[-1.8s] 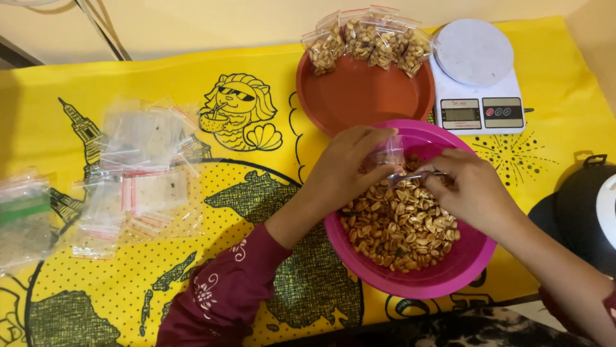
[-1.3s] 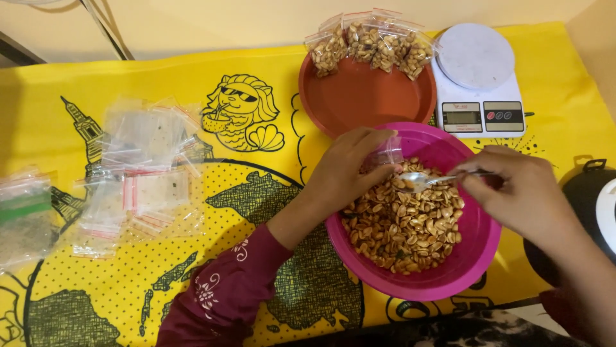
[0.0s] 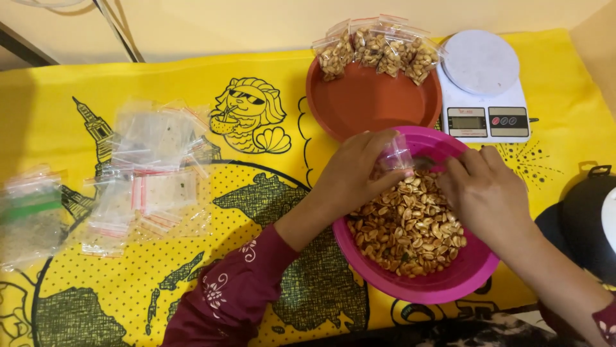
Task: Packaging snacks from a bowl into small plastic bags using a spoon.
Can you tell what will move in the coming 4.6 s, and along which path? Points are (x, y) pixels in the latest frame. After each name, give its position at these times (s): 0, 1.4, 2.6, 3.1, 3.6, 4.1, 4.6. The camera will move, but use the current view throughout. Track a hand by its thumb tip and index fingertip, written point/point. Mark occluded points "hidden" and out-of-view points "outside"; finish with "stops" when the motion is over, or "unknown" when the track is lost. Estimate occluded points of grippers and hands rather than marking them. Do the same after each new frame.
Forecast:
metal spoon: (435, 167) (469, 155) (446, 169) (454, 162) (460, 169) (440, 180) (472, 169)
left hand: (408, 177)/(399, 135) (406, 176)/(402, 136) (405, 172)/(398, 133) (406, 179)/(402, 138) (407, 175)/(401, 135) (407, 170)/(401, 136) (407, 176)/(401, 149)
right hand: (444, 173)/(453, 174) (481, 167)/(483, 168) (463, 171)/(450, 167) (476, 172)/(472, 165) (481, 174)/(475, 164) (463, 184)/(453, 183) (499, 169)/(488, 166)

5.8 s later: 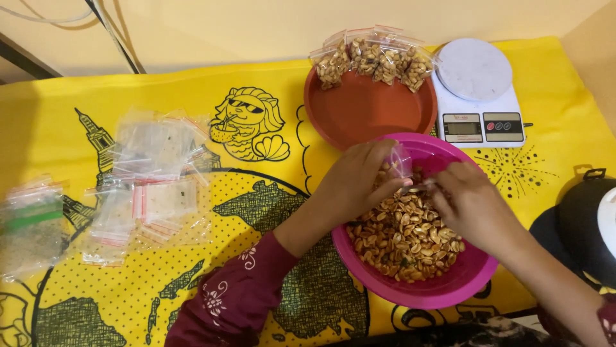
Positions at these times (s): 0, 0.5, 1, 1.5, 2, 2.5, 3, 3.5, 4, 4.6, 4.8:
metal spoon: (422, 188) (435, 182) (469, 172) (427, 183) (447, 197) (482, 183) (492, 191) (483, 180) (483, 189) (480, 188) (493, 185)
small clear zip bag: (396, 165) (395, 165) (393, 167) (396, 170) (406, 192) (427, 191) (423, 181) (424, 173) (419, 170) (421, 172) (415, 180)
left hand: (406, 184)/(396, 147) (408, 182)/(398, 147) (404, 183)/(396, 149) (405, 188)/(398, 156) (425, 212)/(419, 189) (420, 203)/(425, 163) (413, 190)/(411, 165) (405, 179)/(404, 156) (403, 175)/(404, 158) (406, 177)/(411, 163) (396, 165)/(400, 181)
right hand: (435, 192)/(433, 190) (454, 183)/(446, 180) (495, 168)/(485, 167) (437, 199)/(444, 187) (455, 212)/(448, 197) (502, 186)/(492, 181) (513, 198)/(502, 191) (504, 187)/(497, 177) (497, 195)/(492, 189) (500, 196)/(496, 188) (516, 191)/(508, 182)

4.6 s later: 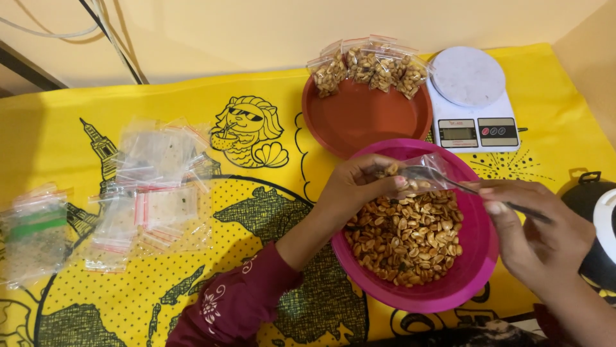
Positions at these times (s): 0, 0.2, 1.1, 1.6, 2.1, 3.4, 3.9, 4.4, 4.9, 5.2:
metal spoon: (474, 192) (486, 189) (523, 182) (414, 240) (420, 219) (505, 151) (474, 132) (505, 136) (454, 212) (455, 210)
small clear zip bag: (416, 177) (410, 185) (385, 177) (382, 170) (384, 170) (384, 173) (382, 179) (379, 179) (370, 169) (372, 170)
left hand: (402, 182)/(407, 169) (391, 170)/(396, 186) (382, 159)/(388, 169) (378, 155)/(387, 155) (378, 158)/(387, 155) (380, 158)/(387, 159) (388, 160)/(394, 160) (371, 151)/(397, 163) (360, 142)/(389, 157) (365, 147)/(391, 157)
right hand: (493, 200)/(489, 192) (508, 195)/(501, 186) (559, 185)/(544, 179) (424, 242)/(413, 240) (434, 222)/(421, 216) (536, 143)/(520, 140) (489, 128)/(479, 124) (521, 135)/(507, 141) (464, 208)/(455, 207) (463, 205)/(452, 209)

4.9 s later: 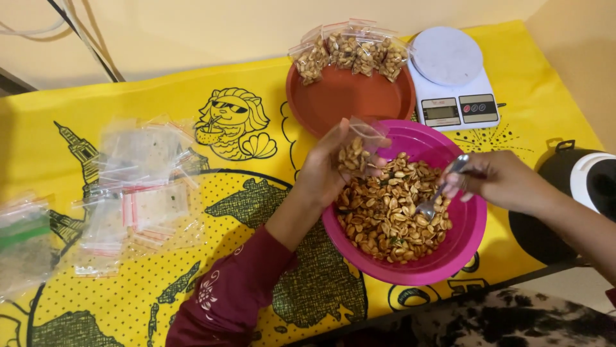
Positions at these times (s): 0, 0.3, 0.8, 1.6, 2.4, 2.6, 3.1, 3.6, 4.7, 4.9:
metal spoon: (442, 187) (442, 185) (448, 172) (446, 141) (457, 144) (451, 148) (447, 152) (443, 160) (451, 155) (440, 161)
small clear zip bag: (358, 148) (361, 149) (365, 152) (375, 161) (375, 166) (374, 168) (375, 170) stops
left hand: (347, 122)/(376, 135) (352, 126)/(378, 135) (362, 129)/(381, 138) (374, 138)/(389, 141) (376, 139)/(396, 149) (378, 142)/(396, 146) (383, 149)/(390, 155) stops
right hand: (450, 182)/(442, 182) (449, 179)/(440, 184) (465, 158)/(456, 162) (469, 144)/(455, 131) (475, 146)/(466, 138) (469, 151)/(461, 140) (468, 154)/(458, 146) (463, 156)/(453, 152) (471, 158)/(460, 155) (462, 165)/(454, 153)

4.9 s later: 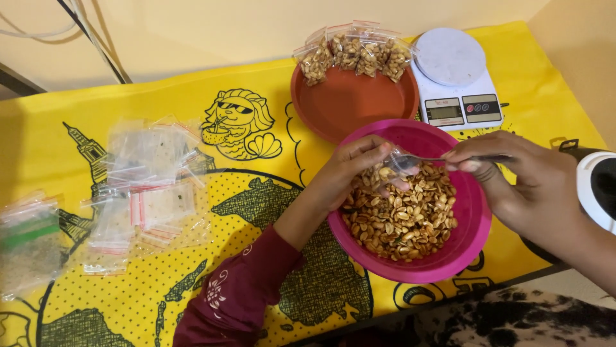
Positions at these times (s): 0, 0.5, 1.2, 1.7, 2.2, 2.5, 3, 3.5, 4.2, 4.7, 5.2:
metal spoon: (445, 160) (457, 156) (450, 169) (451, 166) (482, 123) (458, 127) (483, 128) (488, 125) (496, 118) (482, 127) (496, 122)
left hand: (389, 150)/(396, 156) (378, 137)/(390, 140) (381, 140)/(391, 141) (380, 139)/(391, 143) (383, 142)/(388, 144) (381, 138)/(394, 140) stops
right hand: (467, 164)/(459, 152) (470, 145)/(466, 150) (457, 162)/(456, 169) (465, 151)/(462, 159) (508, 111)/(493, 115) (475, 125)/(465, 123) (498, 129)/(489, 124) (504, 122)/(502, 119) (520, 109)/(519, 107) (504, 121)/(501, 116) (520, 117)/(522, 116)

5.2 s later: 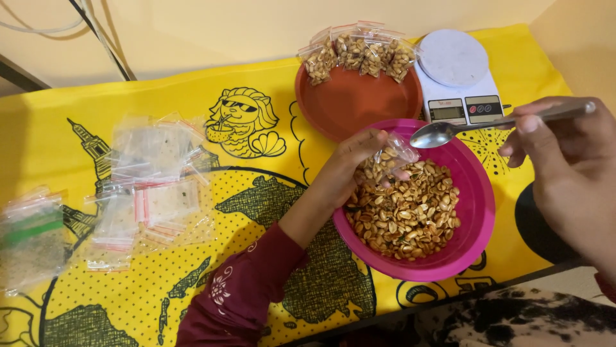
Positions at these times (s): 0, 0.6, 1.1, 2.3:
metal spoon: (501, 121) (477, 157) (447, 173) (457, 167)
small clear zip bag: (386, 161) (387, 160) (378, 152) (383, 153)
left hand: (387, 135)/(400, 143) (386, 135)/(398, 140) (371, 125)/(390, 132) (378, 129)/(397, 136)
right hand: (524, 117)/(526, 116) (493, 172)/(491, 157) (459, 168)/(453, 164) (463, 162)/(462, 158)

